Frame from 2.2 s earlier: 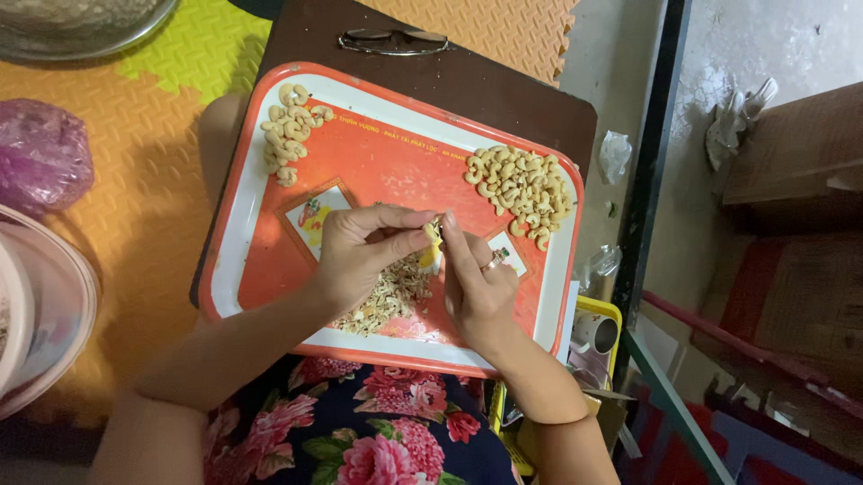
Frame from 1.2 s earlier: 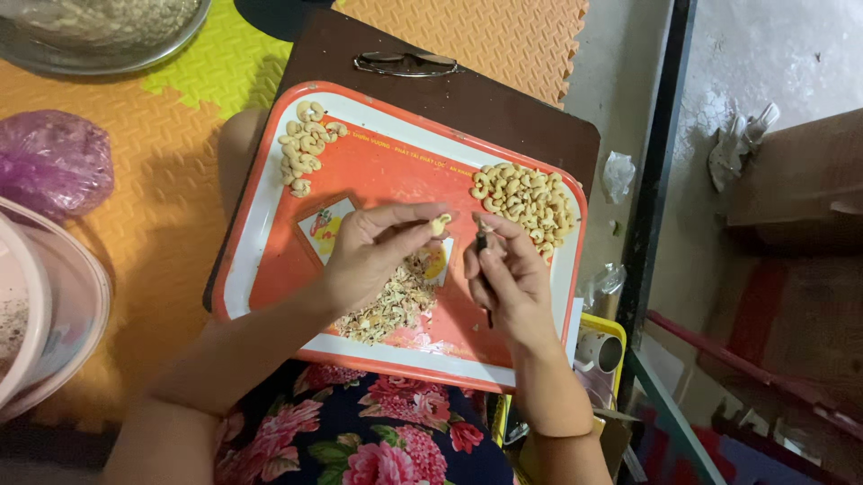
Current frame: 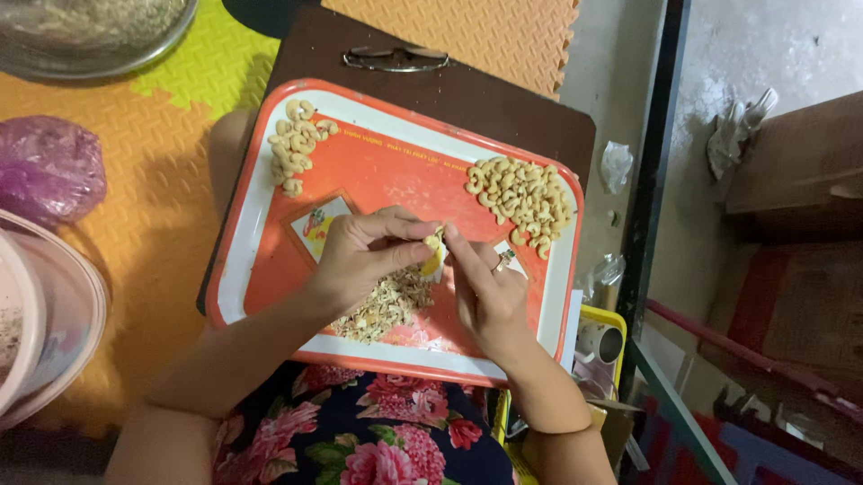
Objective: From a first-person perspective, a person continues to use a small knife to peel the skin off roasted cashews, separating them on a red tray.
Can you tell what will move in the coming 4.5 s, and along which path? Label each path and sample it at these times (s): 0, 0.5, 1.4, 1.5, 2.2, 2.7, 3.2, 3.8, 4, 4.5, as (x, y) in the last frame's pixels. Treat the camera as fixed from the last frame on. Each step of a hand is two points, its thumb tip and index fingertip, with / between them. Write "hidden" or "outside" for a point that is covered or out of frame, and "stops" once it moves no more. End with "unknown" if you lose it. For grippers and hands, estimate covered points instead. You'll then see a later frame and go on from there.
cashew nut: (434, 238) (436, 234) (434, 243) (435, 243) (434, 239) (432, 234) (430, 231) (431, 243) (434, 251) (437, 259)
left hand: (435, 252)/(436, 228) (422, 236)/(434, 225) (427, 254)/(434, 229) (427, 250)/(435, 230) (428, 250)/(433, 233) (427, 244)/(433, 226) (422, 242)/(431, 228) (423, 248)/(433, 234) (425, 259)/(434, 244) (430, 265)/(434, 254)
right hand: (460, 260)/(449, 232) (468, 255)/(459, 221) (459, 279)/(452, 240) (459, 277)/(452, 241) (460, 260)/(445, 234) (453, 267)/(446, 228) (455, 259)/(439, 228) (459, 275)/(452, 237) stops

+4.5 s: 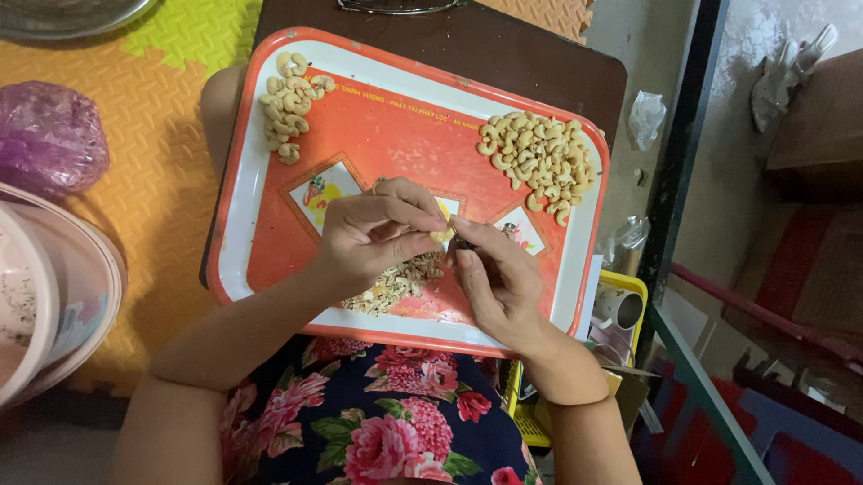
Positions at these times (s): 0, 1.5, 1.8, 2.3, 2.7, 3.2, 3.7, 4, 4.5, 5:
small dark-handled knife: (465, 248) (458, 248) (457, 247) (454, 242) (453, 236) (456, 242) (457, 242) (458, 238) stops
cashew nut: (442, 233) (438, 223) (439, 222) (437, 221) (441, 219) (439, 211) (436, 209) stops
left hand: (435, 239)/(439, 228) (430, 235)/(434, 222) (430, 235)/(432, 220) (432, 232)/(433, 217) (437, 235)/(438, 222) (429, 225)/(432, 206) (425, 220)/(434, 208) (430, 218)/(434, 205) (426, 215)/(431, 200) (421, 214)/(428, 197)
right hand: (471, 253)/(457, 220) (458, 256)/(451, 217) (458, 254)/(451, 211) (453, 250)/(446, 214) (459, 237)/(450, 210) (460, 250)/(454, 205) (452, 244)/(445, 203) (448, 236)/(443, 199) (465, 234)/(453, 197) (456, 245)/(451, 198)

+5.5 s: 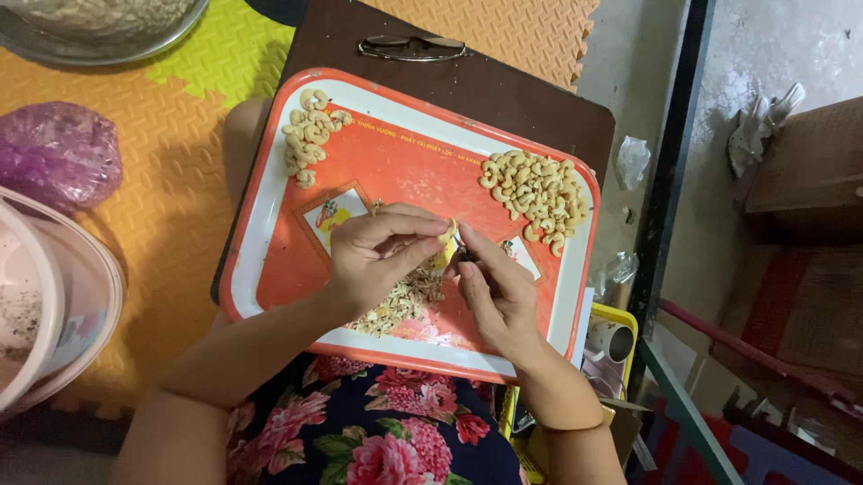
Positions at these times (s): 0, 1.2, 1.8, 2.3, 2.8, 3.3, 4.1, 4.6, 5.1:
small dark-handled knife: (465, 256) (464, 243) (449, 251) (457, 333) (450, 342) (419, 339) (402, 338) (487, 305) (481, 279)
cashew nut: (448, 233) (447, 227) (432, 224) (478, 233) (538, 175) hidden hidden hidden hidden
cashew nut: hidden hidden hidden hidden hidden hidden (382, 195) (448, 244) (453, 248)
left hand: (440, 244)/(445, 228) (440, 245)/(429, 212) (428, 232)/(421, 208) (472, 240)/(476, 232) (533, 186)/(536, 179) (304, 165)/(316, 146) (389, 213)/(393, 191) (444, 261)/(456, 224) (455, 268)/(462, 230)
right hand: (469, 264)/(462, 225) (471, 254)/(458, 222) (431, 260)/(438, 248) (411, 374)/(420, 353) (426, 372)/(424, 347) (404, 364)/(407, 342) (388, 358)/(378, 336) (494, 319)/(482, 279) (491, 290)/(484, 249)

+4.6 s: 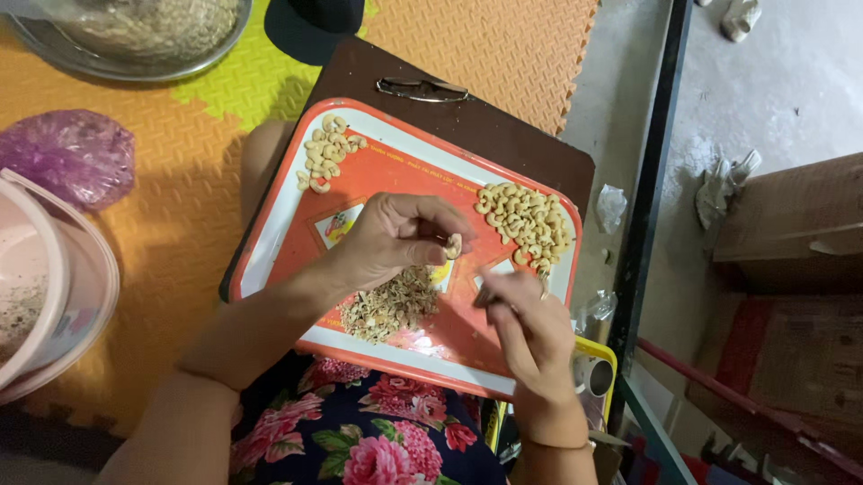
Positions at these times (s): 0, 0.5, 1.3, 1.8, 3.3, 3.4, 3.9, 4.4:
small dark-handled knife: (485, 298) (479, 279) (500, 260) (454, 281) (497, 249) (501, 248) (499, 249) (495, 243)
cashew nut: (453, 245) (456, 250) (470, 257) (446, 227) (479, 242) (481, 243) (478, 244) (477, 228)
left hand: (449, 259)/(461, 229) (457, 268)/(464, 236) (468, 256)/(474, 249) (437, 221)/(454, 207) (466, 249)/(475, 240) (471, 261)/(475, 244) (471, 258)/(470, 246) (467, 235)/(474, 227)
right hand: (491, 310)/(482, 275) (488, 289)/(484, 252) (465, 260)/(463, 260) (437, 296)/(429, 270) (483, 248)/(476, 257) (489, 246)/(479, 256) (482, 249)/(473, 261) (484, 235)/(478, 237)

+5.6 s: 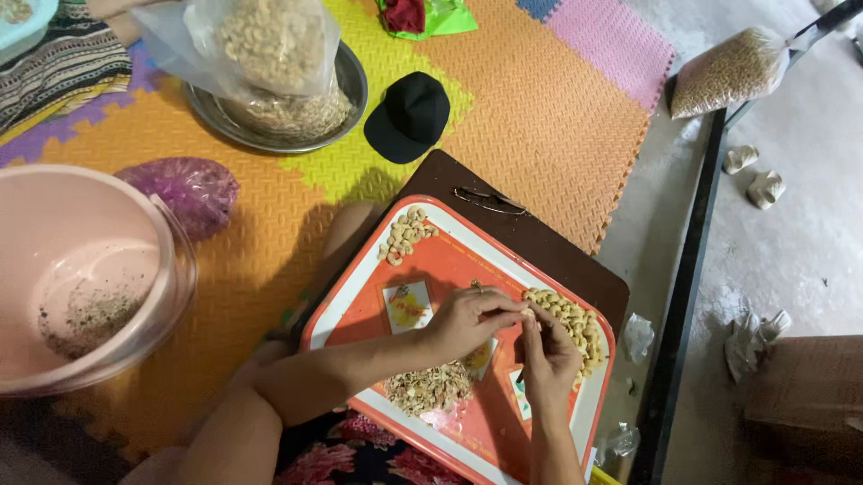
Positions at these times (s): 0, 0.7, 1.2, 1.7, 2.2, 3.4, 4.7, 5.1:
small dark-handled knife: (543, 334) (536, 327) (539, 334) (544, 326) (547, 336) (557, 376) stops
cashew nut: (527, 314) (521, 309) (520, 312) (521, 306) (523, 316) (526, 349) (527, 343) (520, 344)
left hand: (521, 320)/(527, 306) (517, 311)/(512, 313) (515, 314)/(513, 316) (513, 312)/(511, 307) (519, 325)/(518, 311) (526, 351)/(527, 337) (522, 337)/(525, 331) (513, 328)/(513, 336)
right hand: (529, 321)/(524, 305) (527, 318)/(529, 300) (526, 319)/(522, 316) (527, 313)/(536, 297) (528, 322)/(532, 319) (524, 355)/(530, 346) (522, 348)/(535, 340) (519, 347)/(528, 344)

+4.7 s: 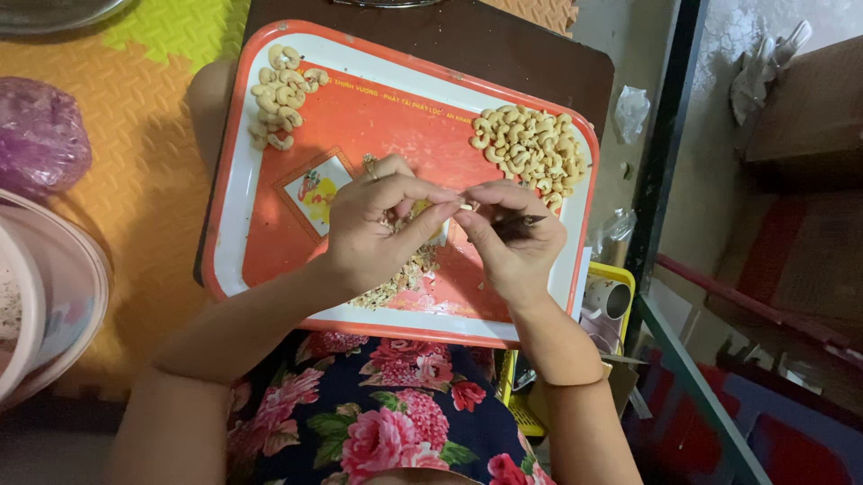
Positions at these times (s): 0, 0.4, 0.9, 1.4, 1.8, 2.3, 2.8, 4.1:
small dark-handled knife: (518, 222) (515, 233) (510, 259) (505, 233) (520, 226) (486, 233) (456, 226) (454, 237)
cashew nut: (464, 206) (453, 211) (462, 214) (453, 202) (469, 203) (443, 193) (443, 200) (439, 230)
left hand: (452, 204)/(453, 195) (437, 195)/(443, 203) (450, 209)/(458, 214) (439, 201)/(447, 200) (454, 211)/(459, 202) (434, 190)/(440, 182) (435, 194)/(452, 192) (441, 213)/(455, 207)
right hand: (461, 212)/(477, 196) (454, 216)/(464, 207) (461, 217)/(468, 222) (445, 214)/(454, 194) (471, 207)/(474, 194) (466, 238)/(473, 177) (471, 240)/(463, 197) (468, 248)/(460, 218)

